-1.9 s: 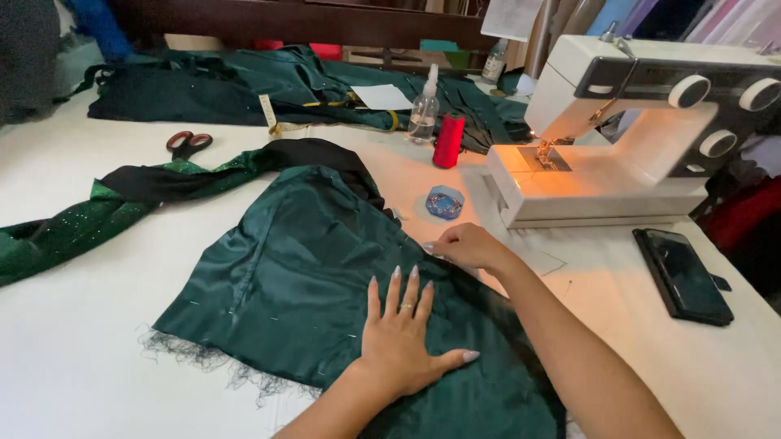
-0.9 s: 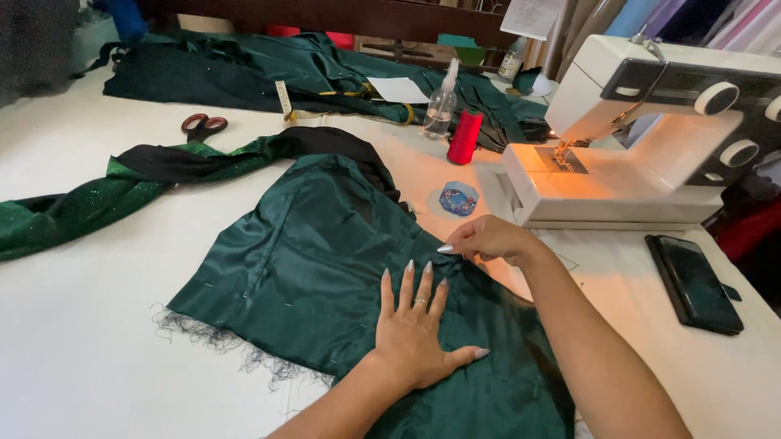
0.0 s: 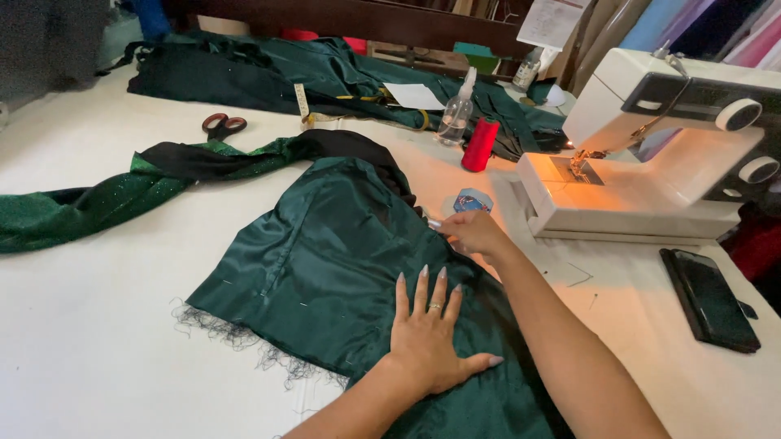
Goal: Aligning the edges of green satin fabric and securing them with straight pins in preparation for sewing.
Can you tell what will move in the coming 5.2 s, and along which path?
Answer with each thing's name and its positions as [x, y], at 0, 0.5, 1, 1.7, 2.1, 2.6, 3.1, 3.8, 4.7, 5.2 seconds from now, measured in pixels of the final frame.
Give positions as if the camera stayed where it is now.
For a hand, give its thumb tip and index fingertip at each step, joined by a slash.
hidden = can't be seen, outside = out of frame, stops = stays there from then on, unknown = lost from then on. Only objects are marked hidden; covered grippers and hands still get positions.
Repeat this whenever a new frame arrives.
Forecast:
dark green satin bodice piece: [372, 283] [372, 283] [392, 308] [402, 312] [402, 317] [396, 315] [384, 322] [398, 307] [441, 307] [432, 298]
left hand: [501, 359]/[461, 288] [503, 361]/[461, 290] outside [606, 417]/[567, 382] [624, 382]/[544, 406] [560, 389]/[537, 412] [486, 320]/[474, 337] [388, 137]/[396, 136] [567, 210]/[547, 220] [525, 242]/[519, 234]
right hand: [431, 222]/[436, 231] [563, 267]/[567, 258] [601, 346]/[601, 343] [596, 345]/[609, 360] [573, 325]/[576, 338] [569, 300]/[564, 312] [589, 331]/[582, 337] [583, 355]/[582, 368] [580, 409]/[561, 385] [383, 381]/[373, 357]

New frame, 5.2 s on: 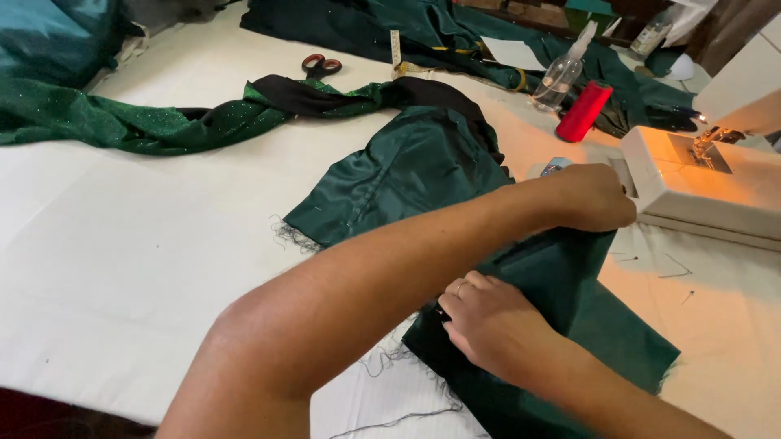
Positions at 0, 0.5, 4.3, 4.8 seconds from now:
dark green satin bodice piece: [506, 259] [501, 258] [416, 218] [399, 212]
left hand: [629, 212]/[619, 206] [569, 175]/[555, 187] [220, 206]/[225, 207] [208, 231]/[224, 201]
right hand: [446, 325]/[440, 302] [456, 331]/[445, 318] [598, 323]/[616, 316] [568, 250]/[570, 242]

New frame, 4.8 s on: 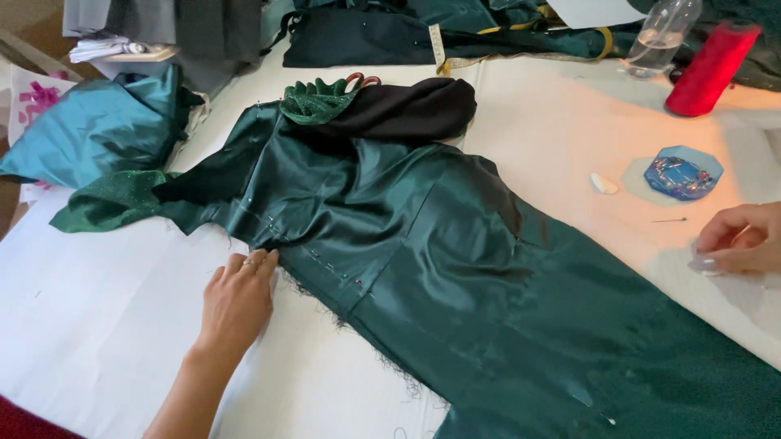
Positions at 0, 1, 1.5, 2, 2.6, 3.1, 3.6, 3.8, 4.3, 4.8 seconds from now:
white tailor's chalk: [704, 265] [710, 251] [435, 282] [379, 291] [383, 294] [400, 302] [394, 304] [385, 300] [406, 314] [407, 315]
left hand: [264, 281]/[276, 249] [423, 371]/[355, 301] [435, 375]/[352, 304] [431, 367]/[353, 302] [428, 362]/[352, 301] stops
right hand: [698, 263]/[702, 251] [732, 258]/[738, 253] [442, 290]/[441, 287] [374, 294]/[389, 302] [378, 294]/[391, 302] [394, 303]/[396, 303] [393, 306]/[397, 310] [391, 303]/[399, 312] [406, 312]/[415, 320] [413, 318]/[412, 321]

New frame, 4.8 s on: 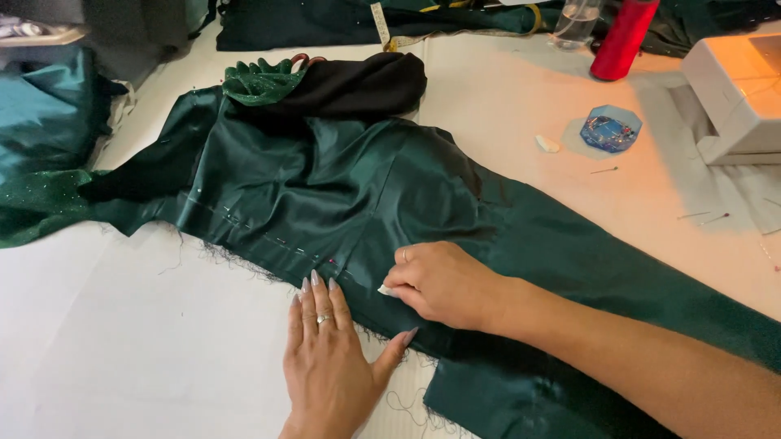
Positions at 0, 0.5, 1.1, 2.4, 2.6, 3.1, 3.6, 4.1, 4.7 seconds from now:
white tailor's chalk: [384, 290] [409, 298] [424, 304] [429, 305] [440, 308] [449, 316] [427, 306] [399, 294] [453, 316]
left hand: [409, 332]/[328, 283] [409, 334]/[329, 283] [411, 334]/[331, 283] [467, 383]/[470, 360] [467, 384]/[470, 358] [453, 372]/[463, 347] [455, 377]/[464, 344] [450, 381]/[464, 342] [446, 375]/[458, 344]
right hand: [393, 288]/[392, 292] [414, 295]/[418, 300] [430, 304]/[432, 310] [433, 303]/[442, 314] [448, 308]/[462, 321] [457, 312]/[467, 325] [437, 308]/[442, 314] [407, 293]/[423, 304] [460, 322]/[469, 325]

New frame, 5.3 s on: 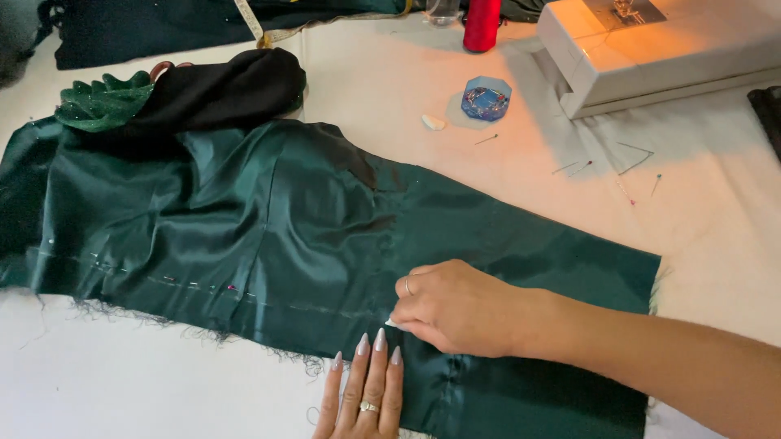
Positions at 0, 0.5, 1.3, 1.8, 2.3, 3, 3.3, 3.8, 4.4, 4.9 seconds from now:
white tailor's chalk: [390, 322] [437, 324] [640, 243] [605, 293] [635, 262] [420, 321] [424, 323] [391, 321] [447, 324] [498, 328]
left hand: [396, 377]/[398, 352] [396, 375]/[393, 355] [452, 413]/[449, 389] outside/[494, 422] unknown
right hand: [400, 328]/[410, 331] [443, 327]/[441, 326] [662, 251]/[644, 244] [627, 285]/[608, 290] [646, 265]/[633, 261] [452, 331]/[430, 322] [460, 337]/[434, 324] [423, 328]/[404, 325] [466, 337]/[451, 326] [520, 341]/[503, 329]

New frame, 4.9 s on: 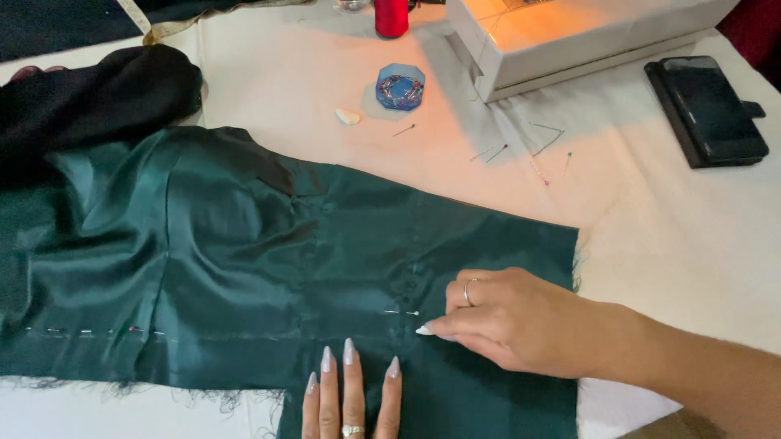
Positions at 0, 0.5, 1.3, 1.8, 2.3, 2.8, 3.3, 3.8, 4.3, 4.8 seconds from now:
white tailor's chalk: [422, 330] [433, 346] [495, 335] [482, 347] [467, 347] [492, 343] [521, 351] [536, 354] [494, 349] [506, 349]
left hand: [386, 379]/[397, 362] [441, 396]/[441, 382] [531, 427]/[532, 413] [549, 431]/[549, 418] [546, 433]/[549, 415] [546, 428]/[549, 413] [550, 426]/[550, 418] [550, 428]/[546, 418] [544, 423]/[541, 408] [546, 424]/[546, 418]
right hand: [444, 341]/[427, 330] [455, 351]/[439, 345] [522, 343]/[502, 331] [513, 351]/[489, 347] [499, 348]/[472, 347] [525, 347]/[502, 347] [558, 354]/[532, 351] [570, 365]/[545, 351] [532, 351]/[508, 350] [543, 352]/[517, 348]

